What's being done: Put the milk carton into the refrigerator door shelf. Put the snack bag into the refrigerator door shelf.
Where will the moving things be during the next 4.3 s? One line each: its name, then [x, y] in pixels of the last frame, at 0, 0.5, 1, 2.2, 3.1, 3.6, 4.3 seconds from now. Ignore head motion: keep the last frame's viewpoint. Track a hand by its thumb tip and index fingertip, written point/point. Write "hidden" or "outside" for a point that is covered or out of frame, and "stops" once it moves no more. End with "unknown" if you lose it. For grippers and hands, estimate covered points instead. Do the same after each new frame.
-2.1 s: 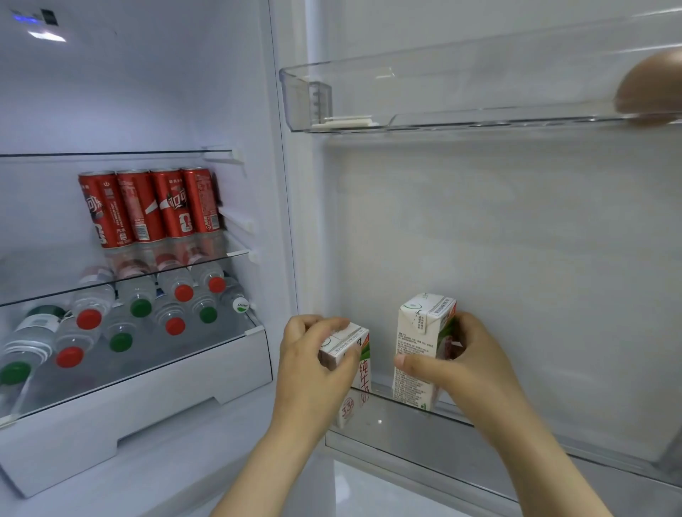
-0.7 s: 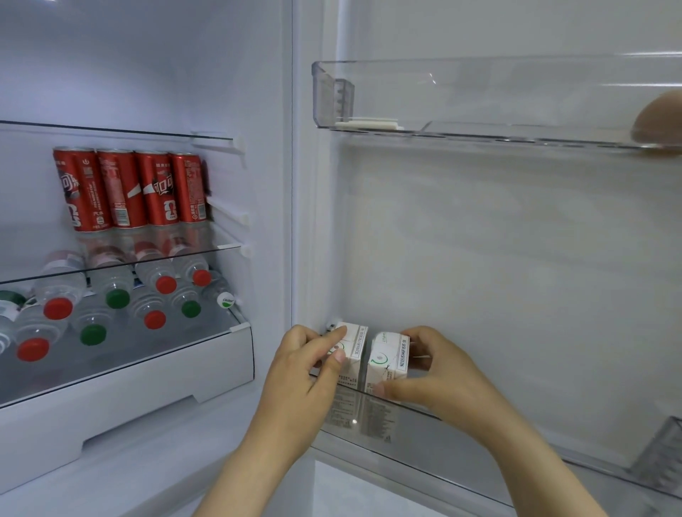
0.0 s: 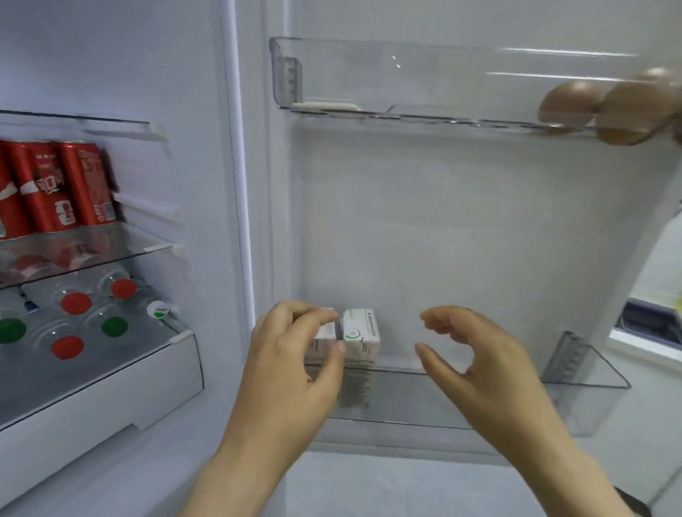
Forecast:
left hand: [344, 339]/[347, 314] outside unknown
right hand: [417, 350]/[418, 321] outside unknown

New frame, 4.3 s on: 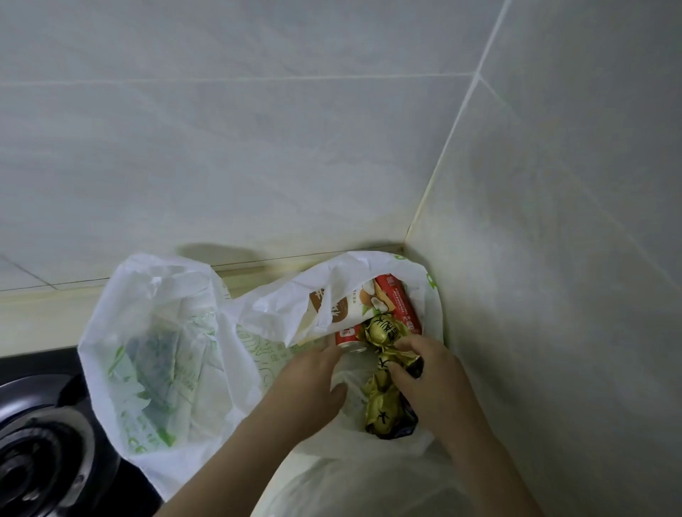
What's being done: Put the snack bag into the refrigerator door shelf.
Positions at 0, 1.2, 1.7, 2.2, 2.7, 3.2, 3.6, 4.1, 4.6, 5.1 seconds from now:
cream coconut snack bag: [341, 308] [340, 316] [321, 340] [313, 357] [308, 352] [292, 404] [294, 410] [265, 493] outside hidden
gold foil snack packet: [389, 337] [379, 338] [378, 353] [373, 366] [362, 383] [336, 389] [347, 380] [399, 413] [292, 474] hidden
left hand: [350, 371]/[352, 331] [311, 344]/[323, 321] [318, 376]/[315, 386] [301, 393]/[301, 404] [290, 390]/[294, 400] [263, 413]/[276, 415] [263, 439]/[273, 436] [241, 443]/[263, 460] unknown
right hand: [390, 359]/[391, 336] [368, 357]/[384, 319] [377, 378]/[385, 360] [354, 381]/[380, 347] [366, 377]/[366, 375] [307, 407]/[344, 362] [329, 400]/[352, 365] [371, 440]/[407, 383] outside/[248, 466] unknown

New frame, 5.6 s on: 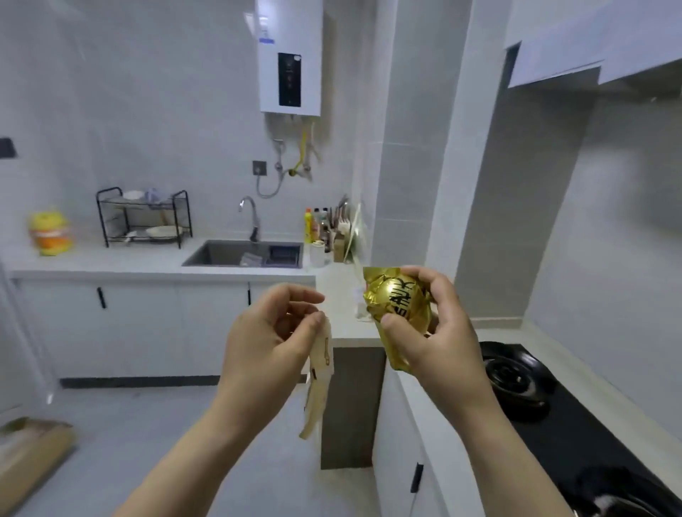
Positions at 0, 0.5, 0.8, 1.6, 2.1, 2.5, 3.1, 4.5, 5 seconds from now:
cream coconut snack bag: [319, 373] outside outside outside outside outside outside outside outside
gold foil snack packet: [397, 311] outside outside outside outside outside outside outside outside
left hand: [322, 313]/[327, 301] outside outside outside outside outside outside outside outside
right hand: [383, 320]/[400, 268] outside/[14, 249] outside outside outside outside outside outside outside

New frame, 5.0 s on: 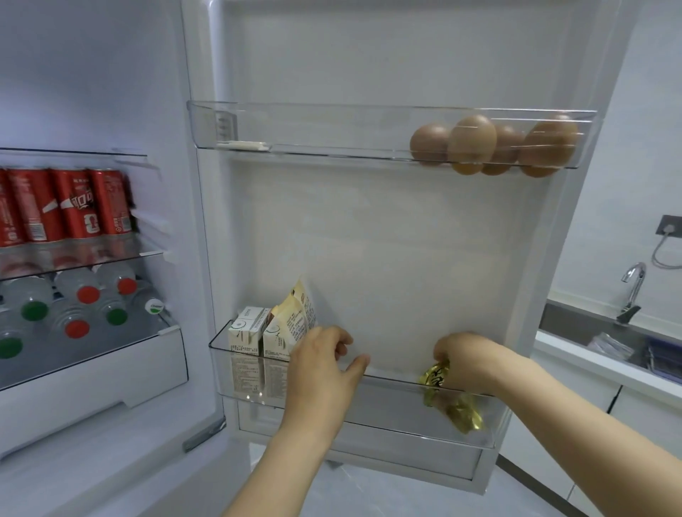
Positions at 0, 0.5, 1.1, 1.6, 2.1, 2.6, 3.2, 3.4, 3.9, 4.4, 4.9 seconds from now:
left hand: [368, 349]/[355, 338] [392, 362]/[390, 336] outside unknown
right hand: [447, 375]/[438, 357] [458, 380]/[452, 353] unknown

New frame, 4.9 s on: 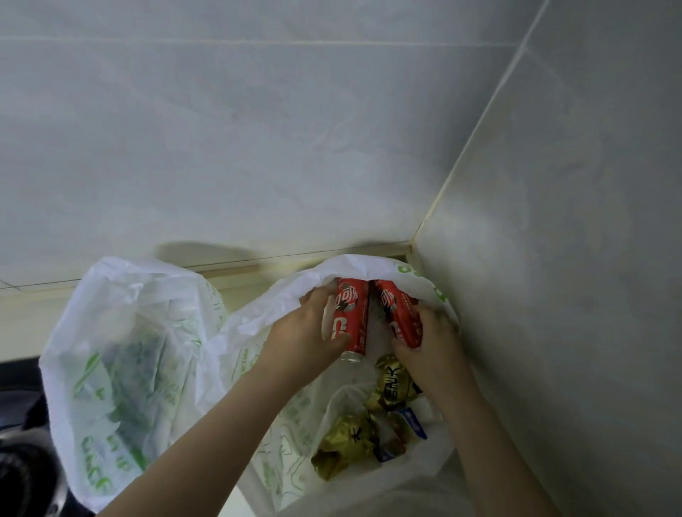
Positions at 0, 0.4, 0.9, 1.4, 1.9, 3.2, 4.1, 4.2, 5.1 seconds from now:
red cola can: [350, 318] [349, 318] [349, 320] [344, 352] [346, 348] hidden hidden hidden hidden
red cola can: [400, 314] [392, 317] [390, 338] [390, 337] [389, 340] hidden hidden hidden hidden
left hand: [352, 328]/[336, 277] [359, 337]/[340, 288] [364, 341]/[336, 317] [352, 394]/[331, 362] [365, 369]/[333, 344] unknown
right hand: [387, 335]/[406, 306] [377, 322]/[391, 319] [375, 366]/[393, 352] [376, 364]/[390, 349] [372, 342]/[392, 329] unknown

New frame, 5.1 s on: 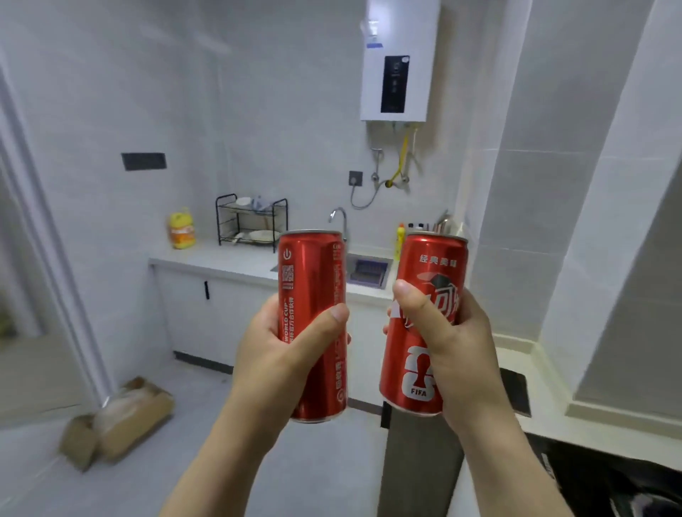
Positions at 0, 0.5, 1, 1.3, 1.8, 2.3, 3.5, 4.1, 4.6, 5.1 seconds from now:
red cola can: [313, 325] [4, 374] hidden hidden hidden hidden hidden hidden hidden hidden
red cola can: [424, 323] [184, 293] hidden hidden hidden hidden hidden outside outside outside
left hand: [344, 318]/[329, 292] [64, 340]/[35, 304] unknown
right hand: [402, 294]/[409, 278] [125, 270]/[152, 253] unknown

